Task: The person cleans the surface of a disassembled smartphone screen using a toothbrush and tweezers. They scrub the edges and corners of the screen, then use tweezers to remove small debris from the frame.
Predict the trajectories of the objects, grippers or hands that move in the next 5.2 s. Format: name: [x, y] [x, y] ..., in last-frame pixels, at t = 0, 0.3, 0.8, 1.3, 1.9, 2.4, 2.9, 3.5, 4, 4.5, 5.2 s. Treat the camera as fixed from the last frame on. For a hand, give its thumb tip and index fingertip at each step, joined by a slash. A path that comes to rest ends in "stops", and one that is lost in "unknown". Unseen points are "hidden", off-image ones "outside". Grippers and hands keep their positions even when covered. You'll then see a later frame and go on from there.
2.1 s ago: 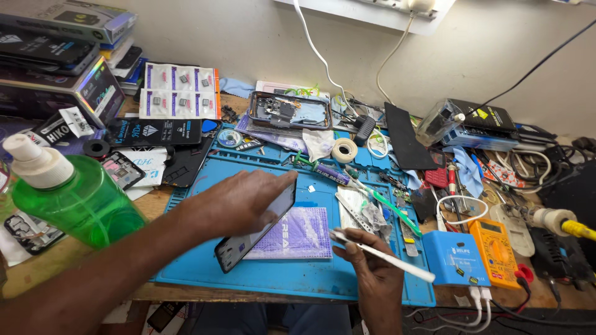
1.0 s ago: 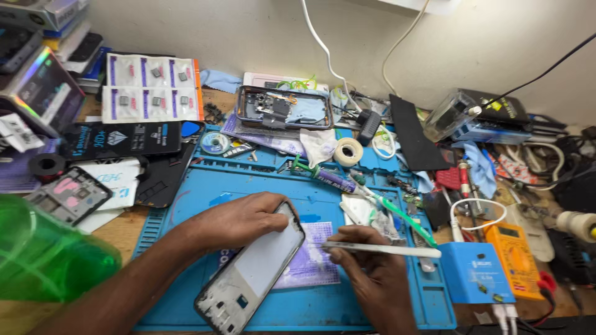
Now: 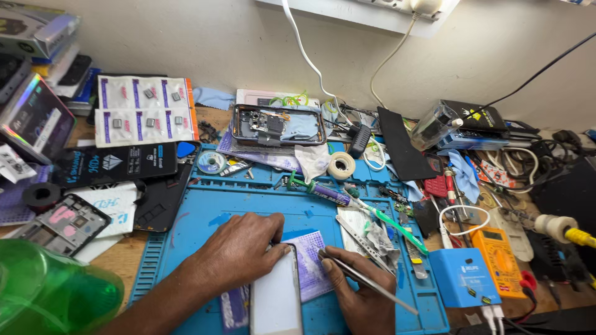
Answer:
smartphone screen frame: [277, 300] [284, 296] [287, 292] [291, 297] stops
metal tweezers: [369, 283] [352, 279] [352, 285] [340, 292] [340, 284] [339, 281] [339, 282] [336, 283] [340, 275] [342, 264] [347, 257]
left hand: [285, 250]/[271, 244] [282, 244]/[273, 245] [287, 241]/[283, 237] [283, 243]/[279, 245] stops
right hand: [326, 263]/[329, 249] [310, 257]/[312, 246] [313, 268]/[314, 260] [307, 265]/[308, 254] [308, 263]/[309, 251] [306, 263]/[307, 251] [307, 261]/[308, 250] [302, 261]/[304, 248] [305, 258]/[308, 247] [304, 251]/[304, 242] [309, 247]/[311, 241]

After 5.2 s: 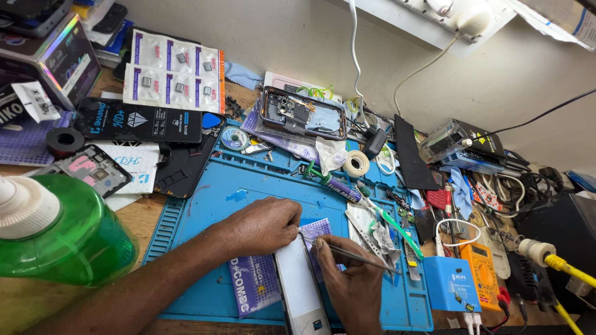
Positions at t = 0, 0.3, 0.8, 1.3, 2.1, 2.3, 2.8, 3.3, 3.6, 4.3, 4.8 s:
metal tweezers: [354, 256] [347, 256] [351, 276] [365, 302] [359, 294] [352, 287] [353, 277] [354, 277] [364, 276] [369, 275] [373, 275]
right hand: [319, 241]/[321, 235] [318, 246]/[320, 239] [320, 253]/[321, 247] [320, 261]/[322, 252] [316, 261]/[319, 249] [316, 257]/[318, 246] [314, 251]/[317, 241] [312, 247]/[313, 237] stops

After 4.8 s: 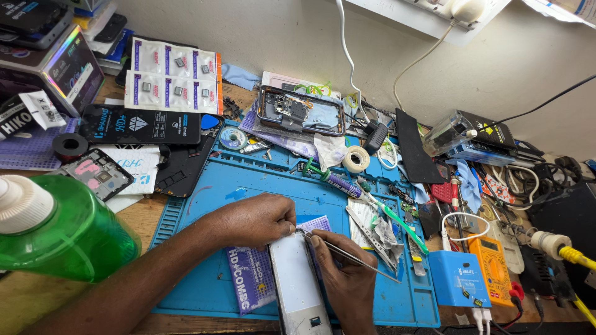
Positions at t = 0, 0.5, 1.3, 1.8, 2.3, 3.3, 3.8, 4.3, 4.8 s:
metal tweezers: [351, 257] [379, 252] [360, 255] stops
green and white toothbrush: [399, 221] [399, 221] [408, 196] [334, 262] [330, 258] [323, 276] [321, 267] stops
right hand: [313, 239]/[313, 231] [341, 242]/[338, 256] [411, 207]/[411, 193] [344, 273]/[328, 235] [351, 267]/[326, 230] [332, 297]/[319, 251] [332, 296]/[321, 248] [329, 293]/[317, 248] [329, 290]/[318, 246]

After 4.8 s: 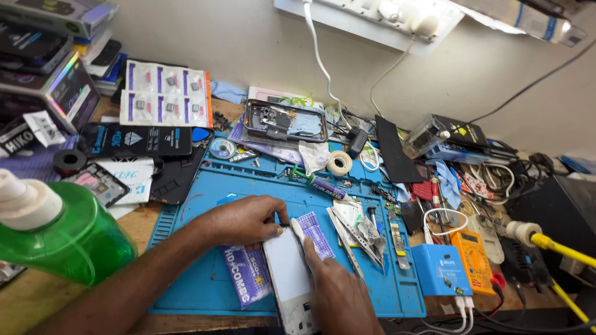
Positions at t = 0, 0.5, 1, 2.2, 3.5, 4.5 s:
smartphone screen frame: [290, 277] [291, 281] [301, 275] [262, 274] stops
metal tweezers: [347, 248] [347, 248] [347, 248] [354, 251] [370, 303] [351, 304]
green and white toothbrush: [314, 263] [333, 295] [373, 248] [366, 253] stops
left hand: [281, 236]/[284, 229] [281, 234]/[287, 226] [304, 233]/[308, 226] [303, 259]/[302, 223] [287, 278]/[305, 240] [286, 280]/[304, 238]
right hand: [325, 289]/[312, 248] [336, 299]/[320, 257] [366, 253]/[368, 220] [362, 281]/[362, 256] [327, 279]/[332, 269] [320, 279]/[324, 265]

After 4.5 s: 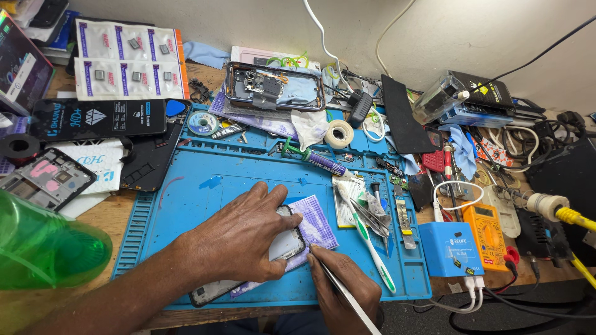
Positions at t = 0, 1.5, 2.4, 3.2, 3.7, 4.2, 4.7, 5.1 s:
smartphone screen frame: [250, 260] [248, 259] [302, 254] [282, 254] [280, 252] [281, 252] [276, 251] [284, 248]
metal tweezers: [346, 294] [359, 296] [406, 267] [315, 240] [309, 244] [311, 239] [311, 239] [362, 254]
left hand: [275, 268]/[295, 220] [275, 264]/[298, 217] [272, 243]/[270, 187] [254, 267]/[254, 237] [253, 266]/[255, 236] [254, 266]/[255, 237] [252, 264]/[256, 232] [264, 295]/[236, 236]
right hand: [314, 262]/[318, 248] [318, 259]/[322, 250] [360, 244]/[361, 229] [274, 226]/[274, 211] [268, 229]/[267, 214] [272, 224]/[271, 210] [271, 224]/[271, 211] [308, 235]/[306, 217]

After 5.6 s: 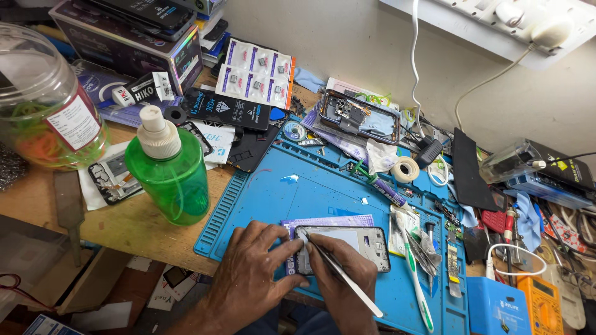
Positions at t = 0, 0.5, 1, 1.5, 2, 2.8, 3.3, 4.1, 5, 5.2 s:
metal tweezers: [345, 276] [342, 272] [348, 264] [349, 265] [346, 268] [339, 279] [343, 277] [349, 275] [355, 290] [378, 267]
left hand: [305, 285]/[299, 239] [303, 284]/[300, 243] [304, 283]/[301, 244] [305, 284]/[302, 246] [305, 285]/[302, 248] [310, 278]/[304, 249] [308, 281]/[308, 245] [308, 284]/[305, 251] [310, 290]/[300, 261] [310, 292]/[301, 260]
right hand: [311, 248]/[317, 235] [309, 247]/[313, 233] [311, 242]/[313, 232] [313, 243]/[315, 231] [312, 243]/[316, 233] [314, 246]/[318, 237] [315, 247]/[320, 236] [316, 245]/[320, 235] [325, 248]/[329, 239] [333, 244]/[334, 239]

